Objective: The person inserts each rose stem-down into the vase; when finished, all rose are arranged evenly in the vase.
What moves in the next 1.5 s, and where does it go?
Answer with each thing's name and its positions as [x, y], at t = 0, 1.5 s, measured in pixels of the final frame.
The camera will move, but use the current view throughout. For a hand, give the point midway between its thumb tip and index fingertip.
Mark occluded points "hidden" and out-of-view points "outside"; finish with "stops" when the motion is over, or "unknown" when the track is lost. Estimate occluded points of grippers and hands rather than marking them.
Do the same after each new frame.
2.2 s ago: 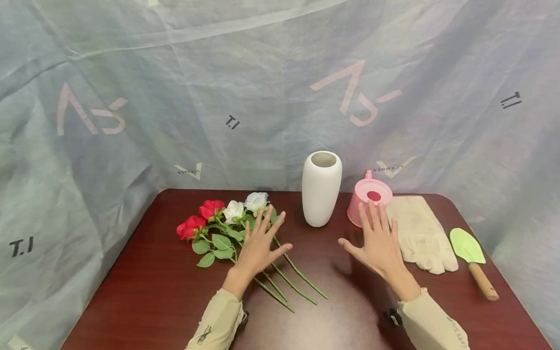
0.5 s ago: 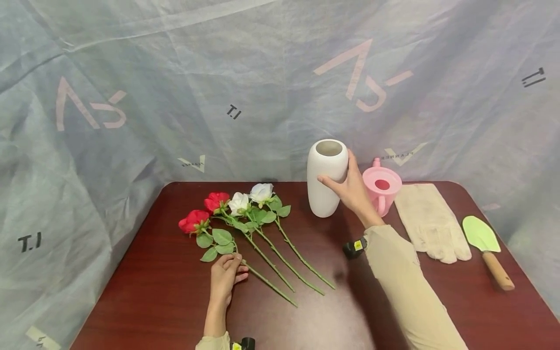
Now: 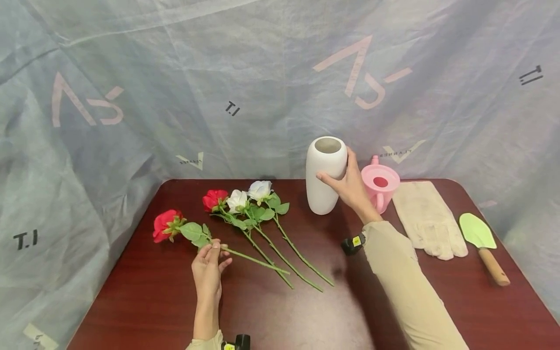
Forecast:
red rose: [207, 242] [197, 151]
left hand: [222, 242] [234, 147]

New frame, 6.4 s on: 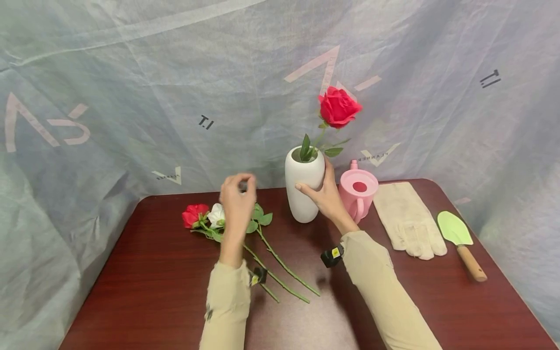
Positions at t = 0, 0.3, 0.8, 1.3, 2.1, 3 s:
red rose: [219, 239] [219, 239] [219, 239] [219, 245] [195, 219] [186, 151]
left hand: [258, 178] [224, 228] [240, 252] [232, 249] [217, 224] [226, 150]

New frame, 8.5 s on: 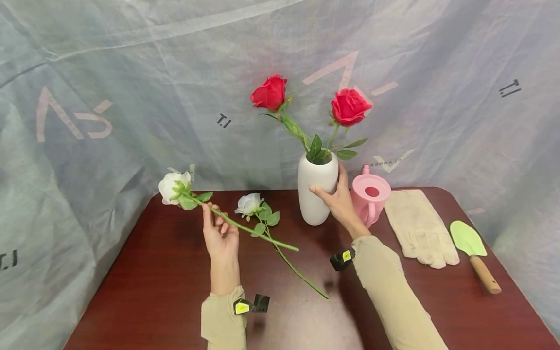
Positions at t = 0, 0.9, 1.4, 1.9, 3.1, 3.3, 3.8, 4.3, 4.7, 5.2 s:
white rose: [214, 212] [220, 155] [229, 146] [238, 141] [280, 132] [286, 132] [309, 143] stops
left hand: [210, 205] [226, 153] [236, 146] [251, 143] [296, 144] [303, 145] [303, 169] [271, 231] [273, 240] [276, 236]

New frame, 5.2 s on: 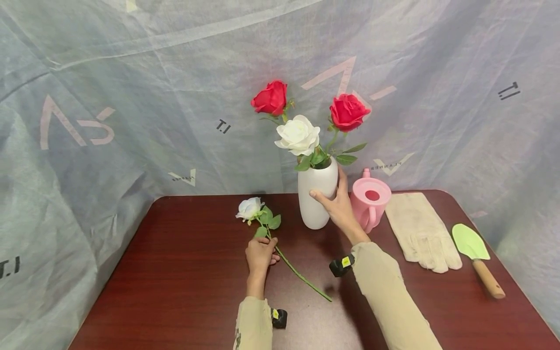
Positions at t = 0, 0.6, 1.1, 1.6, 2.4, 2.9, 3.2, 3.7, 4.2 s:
pale bluish-white rose: [273, 243] [271, 246] [257, 243] [244, 228] [212, 189] [221, 185] [238, 182] [251, 178] hidden
left hand: [277, 240] [277, 245] [263, 240] [253, 224] [227, 181] [245, 175] [263, 174] [283, 172] unknown

